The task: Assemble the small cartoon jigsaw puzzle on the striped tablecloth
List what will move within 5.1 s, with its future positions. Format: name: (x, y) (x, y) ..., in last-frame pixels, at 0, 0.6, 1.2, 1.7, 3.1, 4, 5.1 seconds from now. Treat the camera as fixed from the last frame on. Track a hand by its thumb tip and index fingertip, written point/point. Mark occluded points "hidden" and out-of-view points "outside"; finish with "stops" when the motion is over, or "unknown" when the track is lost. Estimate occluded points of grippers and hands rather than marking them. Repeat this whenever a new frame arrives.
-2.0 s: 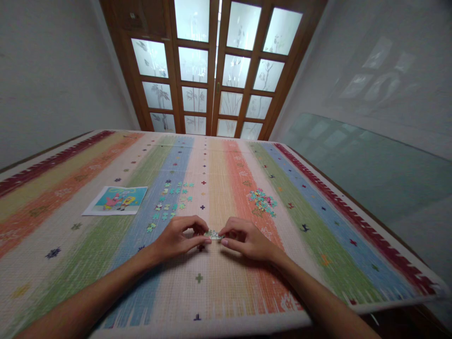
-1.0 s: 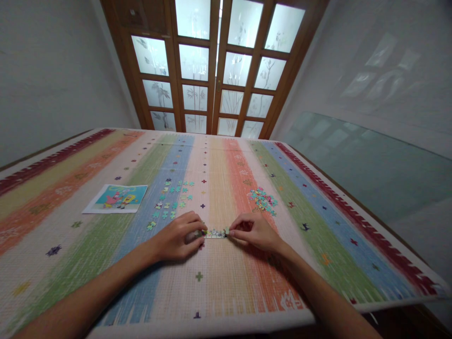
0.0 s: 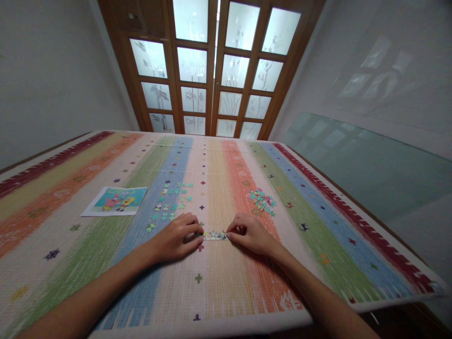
left hand: (202, 238)/(204, 240) (202, 238)/(203, 240) (203, 238)/(204, 239) (206, 238)/(206, 239) (178, 208)/(181, 203) (154, 194)/(154, 201) (164, 206)/(167, 203)

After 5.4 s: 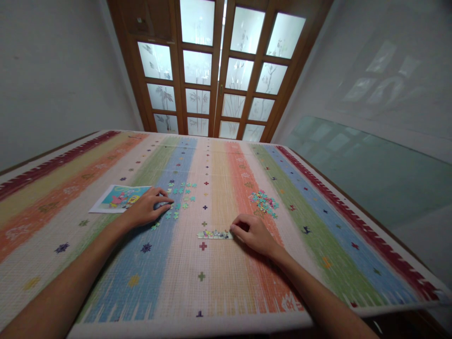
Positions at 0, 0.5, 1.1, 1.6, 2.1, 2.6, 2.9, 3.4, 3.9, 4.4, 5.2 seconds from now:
light green jigsaw piece: hidden hidden (176, 203) (223, 237) (235, 235) stops
teal jigsaw piece: hidden hidden hidden hidden hidden hidden hidden hidden hidden (185, 208) (224, 232)
left hand: (170, 206)/(173, 205) (171, 207)/(176, 204) (177, 204)/(175, 205) (220, 236)/(219, 237) (214, 231)/(215, 233) (211, 237)/(211, 238) (211, 237)/(210, 239) (198, 218)/(198, 216) (179, 209)/(179, 208) (187, 207)/(185, 208) (220, 235)/(221, 236)
right hand: (233, 228)/(233, 233) (237, 222)/(237, 229) (235, 223)/(235, 230) (226, 238)/(225, 235) (235, 233)/(234, 233) (237, 234)/(234, 236) (235, 234)/(234, 236) (235, 232)/(234, 235) (236, 228)/(235, 231) (234, 225)/(235, 230) (226, 235)/(223, 229)

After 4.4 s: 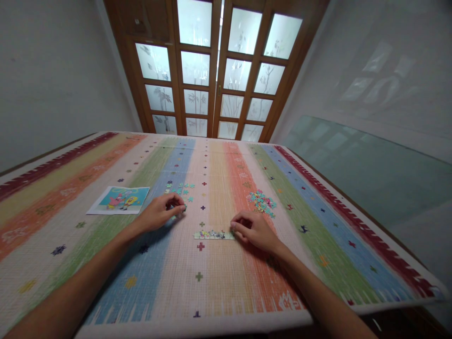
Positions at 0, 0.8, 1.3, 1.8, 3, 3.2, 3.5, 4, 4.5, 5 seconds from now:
teal jigsaw piece: (183, 208) (222, 232) (235, 229) (234, 227) (221, 233) (208, 214) (171, 201) (169, 203) hidden hidden
left hand: (184, 208)/(183, 209) (218, 235)/(218, 236) (211, 237)/(213, 236) (211, 238)/(215, 235) (219, 238)/(219, 240) (201, 216)/(201, 221) (171, 199)/(169, 205) (169, 201)/(165, 205) (182, 198)/(184, 197) (184, 198)/(183, 199)
right hand: (232, 226)/(233, 230) (223, 235)/(221, 229) (235, 225)/(234, 225) (234, 224)/(232, 223) (224, 236)/(224, 234) (225, 229)/(225, 229) (228, 229)/(227, 229) (229, 228)/(228, 229) stops

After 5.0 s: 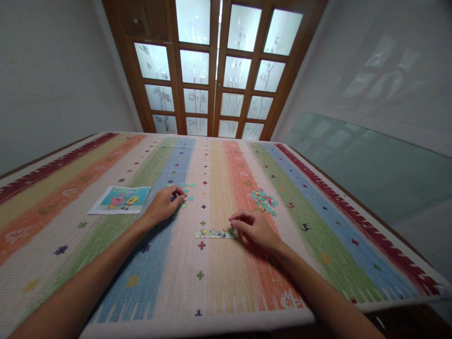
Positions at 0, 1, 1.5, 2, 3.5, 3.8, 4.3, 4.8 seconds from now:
light green edge jigsaw piece: (184, 198) (225, 232) (237, 233) stops
mint green jigsaw piece: hidden hidden hidden hidden (167, 190) (169, 187) (189, 215) (192, 232)
left hand: (184, 197)/(183, 198) (216, 230)/(220, 233) (213, 237)/(215, 236) (214, 236)/(215, 236) (168, 192)/(166, 191) (171, 188)/(173, 182) (189, 217)/(188, 218) (194, 230)/(191, 230)
right hand: (231, 224)/(231, 225) (227, 231)/(227, 230) (238, 234)/(238, 236) (239, 235)/(238, 237) (238, 239)/(237, 236) stops

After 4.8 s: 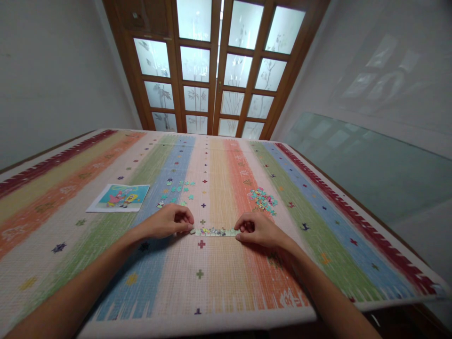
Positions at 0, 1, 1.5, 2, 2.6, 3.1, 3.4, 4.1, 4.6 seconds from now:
left hand: (193, 229)/(191, 229) (193, 229)/(193, 232) (196, 227)/(196, 232) (200, 232)/(196, 235) (196, 230)/(193, 231) (197, 240)/(194, 236) (186, 206)/(181, 216) (159, 199)/(160, 201) (160, 195)/(167, 194)
right hand: (239, 238)/(237, 235) (238, 237)/(237, 235) (238, 234)/(236, 234) (237, 233)/(235, 235) (236, 231)/(235, 234) (237, 232)/(235, 234) (236, 224)/(236, 231) (237, 220)/(239, 228) (237, 220)/(239, 229)

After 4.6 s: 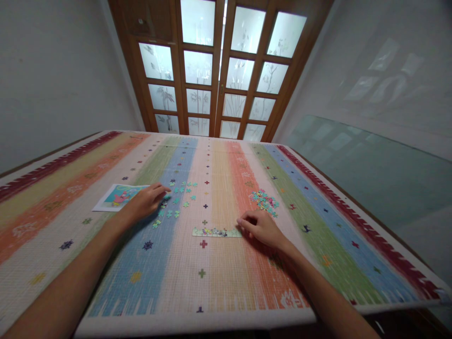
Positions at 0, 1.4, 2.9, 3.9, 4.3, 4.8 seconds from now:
turquoise jigsaw piece: hidden hidden hidden (174, 200) (205, 214) (235, 226)
left hand: (163, 196)/(170, 195) (160, 196)/(164, 198) (165, 202)/(164, 206) (175, 202)/(175, 202) (203, 212)/(204, 212) (234, 223)/(231, 223)
right hand: (239, 221)/(240, 230) (239, 224)/(239, 231) (238, 223)/(240, 232) (238, 223)/(240, 231) (237, 220)/(239, 227) (235, 224)/(233, 221)

